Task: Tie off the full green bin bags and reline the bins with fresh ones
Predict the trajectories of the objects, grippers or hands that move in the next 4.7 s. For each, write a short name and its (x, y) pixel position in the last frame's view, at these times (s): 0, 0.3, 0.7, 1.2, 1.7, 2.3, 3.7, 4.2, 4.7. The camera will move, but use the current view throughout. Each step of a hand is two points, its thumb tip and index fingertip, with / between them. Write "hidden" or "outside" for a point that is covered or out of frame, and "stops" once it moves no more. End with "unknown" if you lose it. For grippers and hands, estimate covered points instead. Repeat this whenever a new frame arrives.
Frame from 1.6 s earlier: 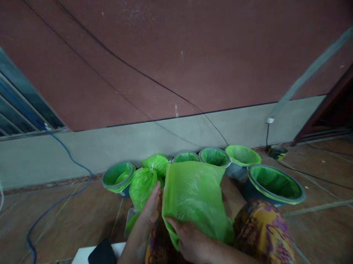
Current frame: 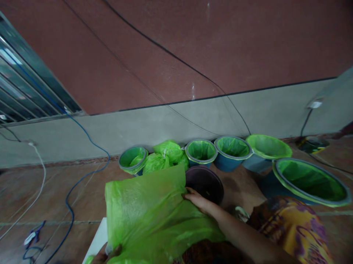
fresh green bin bag: (157, 216) (165, 213) (185, 184) (221, 168) (240, 173) (261, 216) (245, 185) (191, 179) (205, 186)
right hand: (184, 197)/(182, 189) (192, 186)/(189, 177) (237, 165)/(227, 148) (296, 167)/(286, 164) outside/(341, 160) (331, 213)/(330, 222) unknown

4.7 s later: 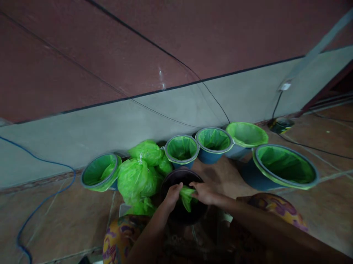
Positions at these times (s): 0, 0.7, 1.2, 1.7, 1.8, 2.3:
fresh green bin bag: (187, 197) (191, 203) (185, 193) (181, 192) (184, 197) (188, 197)
left hand: (185, 184)/(185, 188) (171, 184)/(177, 179) (188, 193)/(186, 192) unknown
right hand: (193, 195)/(190, 188) (191, 199)/(188, 191) (184, 184)/(187, 187) (200, 177)/(199, 181) (202, 177)/(204, 180) (198, 177)/(195, 176)

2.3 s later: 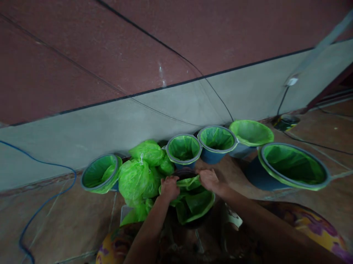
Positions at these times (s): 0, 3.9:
left hand: (176, 187)/(178, 180) (175, 210)/(175, 212)
right hand: (201, 178)/(198, 177) (205, 223)/(201, 224)

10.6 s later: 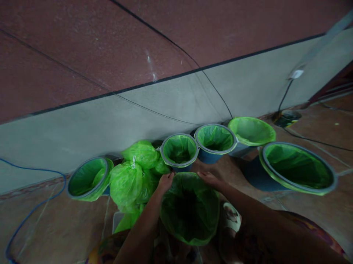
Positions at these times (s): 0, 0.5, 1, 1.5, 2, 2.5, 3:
fresh green bin bag: (190, 208) (191, 210) (191, 210) (183, 205) (189, 212) stops
dark purple bin: (190, 211) (191, 212) (191, 212) (183, 208) (189, 215) stops
left hand: (173, 174)/(175, 181) (172, 182)/(172, 180) (184, 177)/(182, 168) (160, 188)/(161, 188) (167, 179)/(165, 175) (168, 189)/(167, 186) (178, 177)/(179, 175)
right hand: (198, 172)/(197, 178) (200, 180)/(199, 184) unknown

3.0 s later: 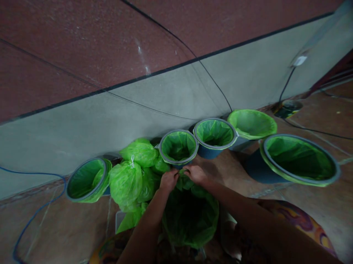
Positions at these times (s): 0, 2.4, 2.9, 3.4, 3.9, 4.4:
left hand: (178, 174)/(179, 173) (175, 186)/(177, 183) (176, 179)/(177, 176) (159, 197)/(162, 198) (167, 191)/(161, 187) (173, 183)/(172, 185)
right hand: (185, 172)/(184, 172) (193, 179)/(193, 180) unknown

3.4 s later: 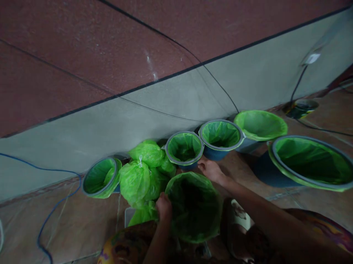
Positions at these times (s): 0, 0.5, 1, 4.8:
fresh green bin bag: (192, 207) (200, 206) (200, 207) (196, 208)
dark purple bin: (192, 209) (200, 208) (200, 209) (196, 211)
left hand: (165, 195)/(168, 196) (172, 189)/(167, 186) (178, 182)/(177, 184) unknown
right hand: (200, 166)/(197, 166) (198, 167)/(196, 170) (199, 175)/(199, 176) (209, 206)/(210, 205)

